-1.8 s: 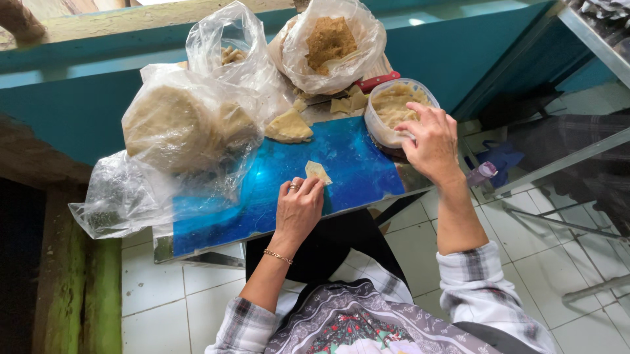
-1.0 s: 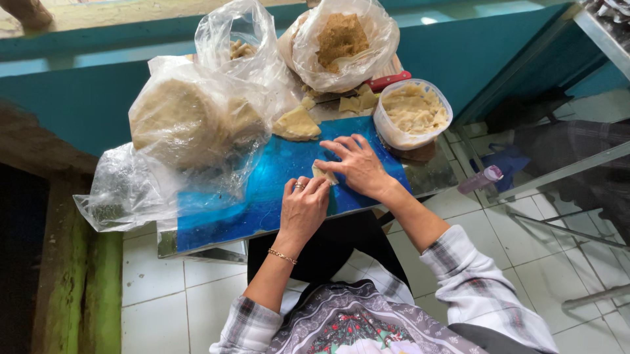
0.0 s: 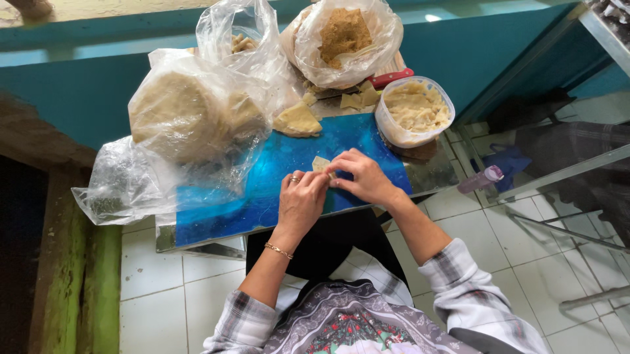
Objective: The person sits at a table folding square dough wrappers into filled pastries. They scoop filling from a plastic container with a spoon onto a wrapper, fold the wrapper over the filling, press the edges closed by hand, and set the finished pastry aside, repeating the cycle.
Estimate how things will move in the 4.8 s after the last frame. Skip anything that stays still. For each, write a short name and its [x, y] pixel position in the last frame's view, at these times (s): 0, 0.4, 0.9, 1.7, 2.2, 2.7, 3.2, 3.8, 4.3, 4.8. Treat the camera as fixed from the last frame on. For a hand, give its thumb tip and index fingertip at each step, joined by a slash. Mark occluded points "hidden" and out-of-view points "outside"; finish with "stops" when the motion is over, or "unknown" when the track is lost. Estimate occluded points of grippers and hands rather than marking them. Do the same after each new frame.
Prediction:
small dough wrapper: [322, 167] [321, 168] [318, 165] [320, 167] [320, 180] [323, 181] [322, 183] [322, 179] [328, 174] [307, 155]
left hand: [325, 187]/[326, 178] [323, 184]/[313, 168] [316, 168]/[312, 166] [319, 175]/[313, 176] [316, 190]/[317, 191] [323, 189]/[322, 187] [320, 192]/[312, 174] [320, 186]/[319, 177] [322, 182]/[319, 177] [303, 166]/[302, 161]
right hand: [333, 180]/[329, 165] [327, 183]/[324, 173] [322, 174]/[324, 168] [322, 177]/[325, 174] [324, 184]/[329, 181] [326, 185]/[329, 183] [328, 185]/[331, 182] [333, 185]/[322, 172] [334, 168]/[331, 159] [320, 157]/[322, 151]

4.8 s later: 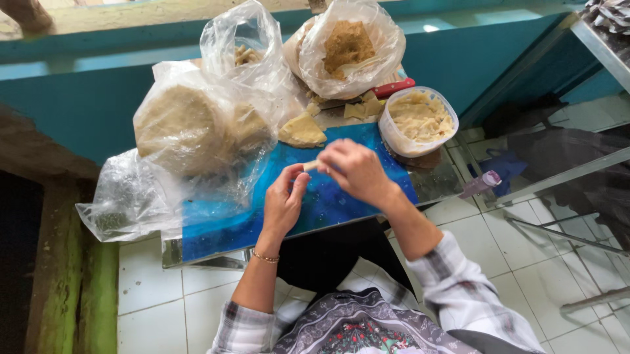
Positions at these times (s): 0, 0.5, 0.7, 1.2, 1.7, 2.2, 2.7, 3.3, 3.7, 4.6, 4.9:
small dough wrapper: hidden hidden hidden [301, 127] [336, 129] [330, 182] [329, 197] stops
left hand: [308, 176]/[306, 170] [307, 188]/[306, 183] [310, 186]/[309, 183] [296, 152]/[300, 133] [298, 155]/[300, 137] [321, 201]/[324, 193] [323, 212]/[315, 207] [325, 216]/[317, 205] [328, 218]/[323, 204] stops
right hand: [324, 166]/[326, 161] [280, 97]/[283, 93] [305, 139]/[311, 128] [310, 123]/[309, 121] [348, 142]/[341, 135] [343, 198]/[330, 189] [401, 145]/[405, 138] [402, 146]/[409, 137] [346, 190]/[328, 181] [363, 158]/[348, 150] [355, 48]/[358, 47]

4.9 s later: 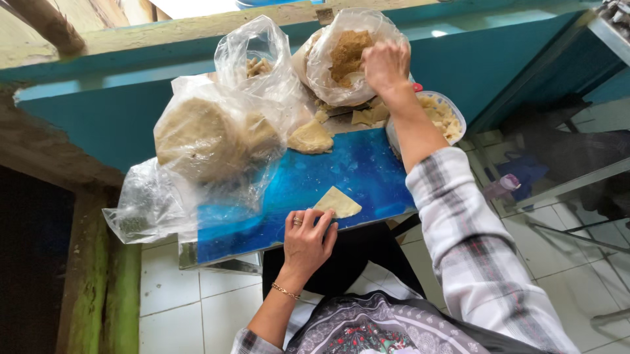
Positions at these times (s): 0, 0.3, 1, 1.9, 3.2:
pale plastic spoon: [361, 74] [355, 67] [355, 67] [371, 60] [370, 79]
right hand: [364, 56]/[367, 55] [370, 56]/[370, 58] [364, 59]/[367, 63] [386, 48]/[389, 54] [359, 194]/[360, 193]

